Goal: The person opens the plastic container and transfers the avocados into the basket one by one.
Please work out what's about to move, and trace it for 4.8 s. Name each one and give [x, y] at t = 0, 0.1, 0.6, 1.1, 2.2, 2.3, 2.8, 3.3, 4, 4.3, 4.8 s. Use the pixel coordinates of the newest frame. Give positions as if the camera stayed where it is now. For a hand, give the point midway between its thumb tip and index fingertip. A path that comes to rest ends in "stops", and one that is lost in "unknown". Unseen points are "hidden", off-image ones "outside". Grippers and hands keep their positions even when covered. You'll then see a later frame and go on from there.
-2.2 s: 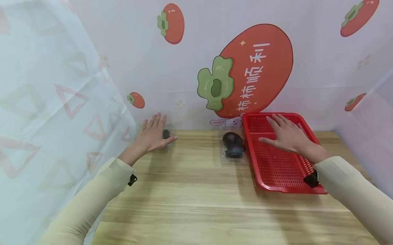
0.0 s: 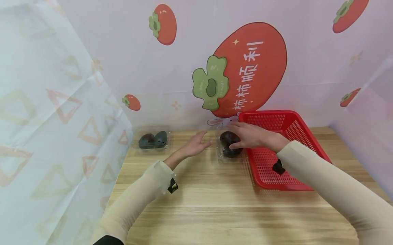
clear plastic clamshell container of avocados: [230, 145] [230, 145] [230, 145] [231, 145] [229, 146] [228, 145] [221, 148] [215, 149] stops
left hand: [209, 136] [210, 136] [211, 136] [214, 138] [213, 139] [211, 140] [204, 142] [198, 144] [201, 128] [208, 128] [210, 132]
right hand: [228, 139] [227, 139] [224, 140] [225, 141] [222, 147] [221, 147] [213, 149] [208, 150] [214, 142] [218, 143] [220, 146]

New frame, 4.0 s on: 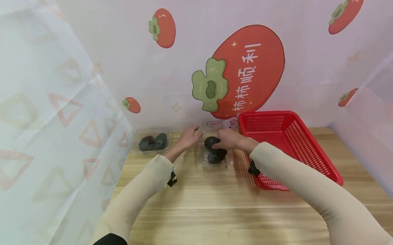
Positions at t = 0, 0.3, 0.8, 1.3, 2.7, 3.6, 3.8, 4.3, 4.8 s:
clear plastic clamshell container of avocados: [215, 150] [215, 150] [215, 150] [213, 151] [207, 154] stops
left hand: [201, 130] [207, 129] [210, 134] [205, 136] [192, 144] [193, 143] [191, 146] [187, 151] [186, 154]
right hand: [214, 144] [218, 144] [220, 147] [218, 148] [211, 141] [220, 157] [219, 154] [218, 152] [218, 144]

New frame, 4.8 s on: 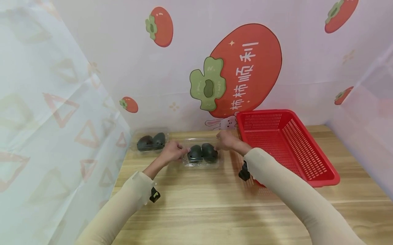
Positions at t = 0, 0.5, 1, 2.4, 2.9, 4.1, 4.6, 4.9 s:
left hand: [184, 153] [184, 153] [184, 153] [203, 144] [216, 156] [222, 164] [221, 164] [218, 162]
right hand: [216, 143] [216, 143] [216, 143] [231, 151] [233, 157] [225, 165] stops

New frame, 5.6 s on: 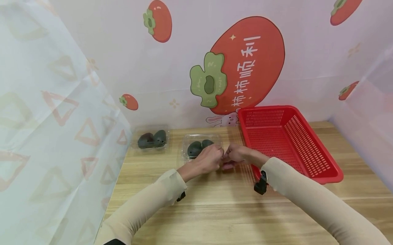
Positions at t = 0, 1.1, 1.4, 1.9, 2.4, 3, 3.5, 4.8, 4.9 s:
left hand: [219, 160] [220, 158] [221, 156] [221, 159] [221, 158] [198, 146] [179, 150] [184, 164] [184, 164]
right hand: [222, 163] [221, 160] [221, 161] [222, 163] [230, 159] [218, 143] [202, 151] [186, 159] [186, 160]

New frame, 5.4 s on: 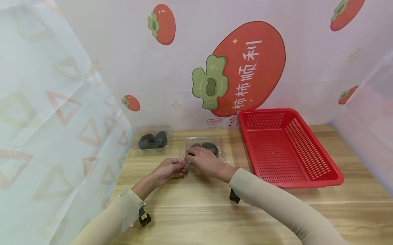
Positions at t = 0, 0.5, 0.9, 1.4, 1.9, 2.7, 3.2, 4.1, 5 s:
left hand: [185, 166] [185, 166] [185, 167] [185, 166] [185, 166] [185, 165] [185, 165] [187, 153] [193, 151]
right hand: [187, 164] [186, 164] [187, 164] [186, 164] [187, 159] [194, 157] [199, 153] [199, 146] [204, 131]

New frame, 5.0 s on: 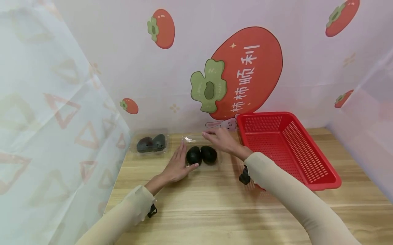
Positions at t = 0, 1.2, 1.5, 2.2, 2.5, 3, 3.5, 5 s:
right hand: [203, 134] [213, 118] [214, 117] [215, 128] [217, 135] [219, 142] [219, 141] [205, 139]

